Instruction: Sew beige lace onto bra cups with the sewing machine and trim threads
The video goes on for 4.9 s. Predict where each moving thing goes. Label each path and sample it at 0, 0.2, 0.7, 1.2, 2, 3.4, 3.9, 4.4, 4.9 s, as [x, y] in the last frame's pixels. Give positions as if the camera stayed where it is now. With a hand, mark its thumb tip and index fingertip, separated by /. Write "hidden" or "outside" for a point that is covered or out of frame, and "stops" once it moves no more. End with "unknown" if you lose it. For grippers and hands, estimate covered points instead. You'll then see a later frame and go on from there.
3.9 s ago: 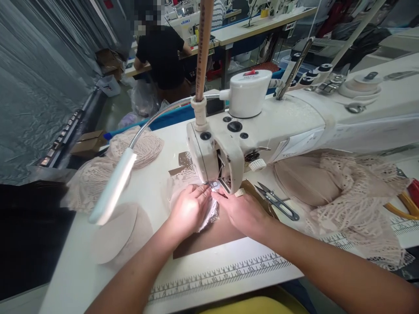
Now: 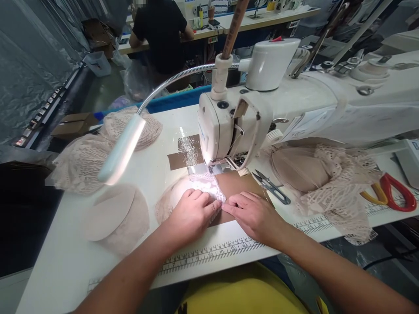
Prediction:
beige lace-covered bra cup: [190, 197] [191, 197] [188, 199] [189, 201] [187, 182] [198, 202] [198, 203] [195, 194] [195, 195]
left hand: [216, 211]/[222, 202] [215, 212]/[221, 204] [213, 206]/[220, 201] [210, 203]/[217, 188] [200, 188]/[212, 177] [202, 185]/[203, 182] [204, 195]/[214, 181] [200, 186]/[206, 176] [207, 193]/[214, 183]
right hand: [238, 212]/[223, 209] [237, 210]/[224, 209] [238, 204]/[225, 203] [235, 204]/[224, 203] [226, 189]/[220, 191] [227, 179]/[219, 181] [224, 183]/[216, 184] [220, 196]/[218, 198] [222, 191]/[217, 193]

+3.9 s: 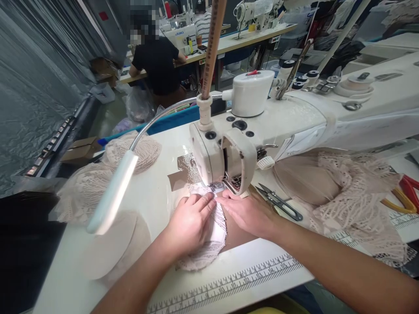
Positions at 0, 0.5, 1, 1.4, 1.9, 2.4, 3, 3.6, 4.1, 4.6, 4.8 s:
beige lace-covered bra cup: [202, 227] [197, 217] [198, 218] [198, 217] [195, 210] [191, 200] [188, 195] [189, 193] stops
left hand: [208, 218]/[217, 200] [203, 208]/[208, 195] [211, 215]/[217, 203] [211, 214]/[216, 200] [207, 209]/[215, 199] [206, 203]/[213, 193] [211, 213]/[214, 198] [208, 209]/[213, 200] [210, 212]/[217, 201] stops
right hand: [227, 203]/[218, 204] [224, 218]/[222, 220] [225, 212]/[221, 214] [227, 206]/[219, 206] [227, 204]/[216, 199] [228, 203]/[216, 202] [227, 201]/[216, 197] [223, 214]/[217, 215] [226, 203]/[215, 201] [226, 204]/[218, 203] [227, 208]/[223, 211]

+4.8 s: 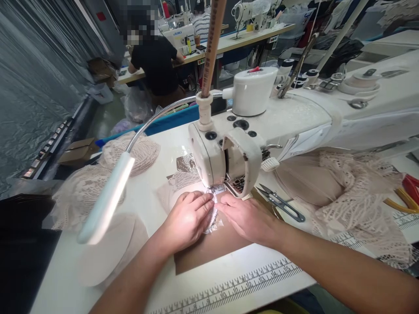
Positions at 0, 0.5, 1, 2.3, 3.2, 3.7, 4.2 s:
beige lace-covered bra cup: [185, 194] [184, 194] [184, 195] [178, 193] [163, 187] stops
beige lace piece: hidden hidden hidden hidden [45, 216] [59, 209] [68, 198]
left hand: [211, 216]/[217, 203] [213, 211]/[216, 199] [212, 217]/[219, 208] [206, 205]/[212, 196] [110, 190]/[105, 173] [51, 193]/[61, 191] [50, 186]/[48, 176]
right hand: [227, 210]/[223, 213] [227, 204]/[218, 201] [226, 207]/[216, 205] [225, 205]/[214, 201] unknown

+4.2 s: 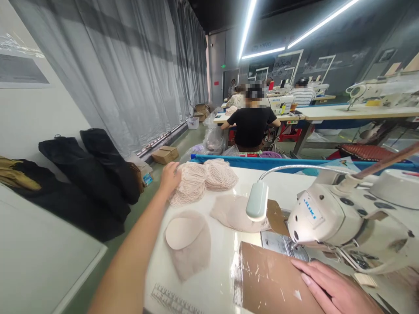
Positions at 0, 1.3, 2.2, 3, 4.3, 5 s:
beige bra cup with mesh lining: [188, 241] [188, 241] outside [293, 312] [264, 274] [262, 267]
beige lace piece: [187, 181] [187, 185] [311, 283] [308, 282] [295, 280] [291, 274]
left hand: [180, 170]/[180, 164] [197, 179]/[194, 172] [285, 277]/[294, 253] [307, 285]/[304, 273] [297, 275]/[302, 272] [290, 269]/[293, 264]
right hand: [304, 276]/[291, 260] [305, 276]/[291, 259] [321, 297]/[321, 311] [310, 283]/[301, 273] [323, 285]/[302, 273] [320, 277]/[297, 257]

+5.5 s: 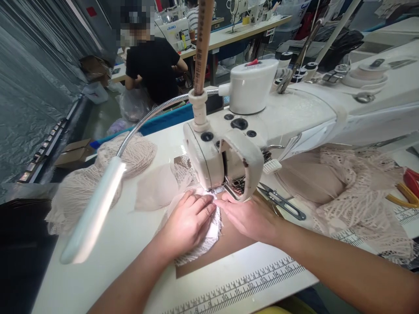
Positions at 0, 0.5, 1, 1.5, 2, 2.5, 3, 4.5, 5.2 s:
beige bra cup with mesh lining: [193, 225] [192, 221] [190, 214] [187, 207] [186, 204] stops
beige lace piece: [206, 225] [205, 222] [203, 218] [202, 212] [201, 209] [203, 209] [203, 206] stops
left hand: [210, 217]/[220, 207] [208, 214]/[217, 203] [205, 210]/[215, 199] [206, 213]/[211, 198] [204, 215]/[214, 203] [211, 215]/[213, 198] [212, 223]/[211, 212] [210, 224]/[216, 210] [210, 227]/[216, 219]
right hand: [228, 206]/[216, 205] [228, 202]/[216, 200] [228, 202]/[219, 203] [228, 203]/[217, 203] [229, 208]/[215, 207] [228, 204]/[215, 199] [227, 216]/[220, 217] [226, 230]/[222, 227] [230, 221]/[228, 226]

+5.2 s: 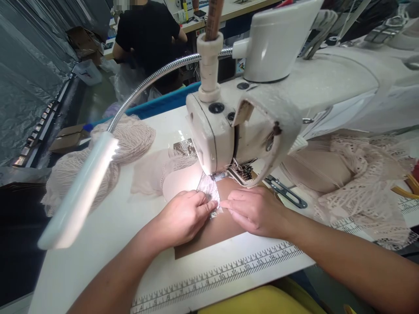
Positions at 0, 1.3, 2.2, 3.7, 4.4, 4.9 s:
beige bra cup with mesh lining: [187, 188] [184, 184] [181, 182] [185, 192] [184, 196] [189, 199]
beige lace piece: [206, 192] [203, 190] [198, 186] [195, 188] [190, 194] [195, 199]
left hand: [210, 213]/[216, 205] [208, 198]/[216, 188] [205, 195]/[205, 183] [197, 222]/[213, 203] [194, 185]/[189, 193] [197, 200]/[196, 203]
right hand: [231, 207]/[228, 212] [232, 196]/[218, 193] [229, 190]/[217, 187] [228, 192]/[216, 190] [203, 217]/[203, 192] [218, 206]/[214, 205]

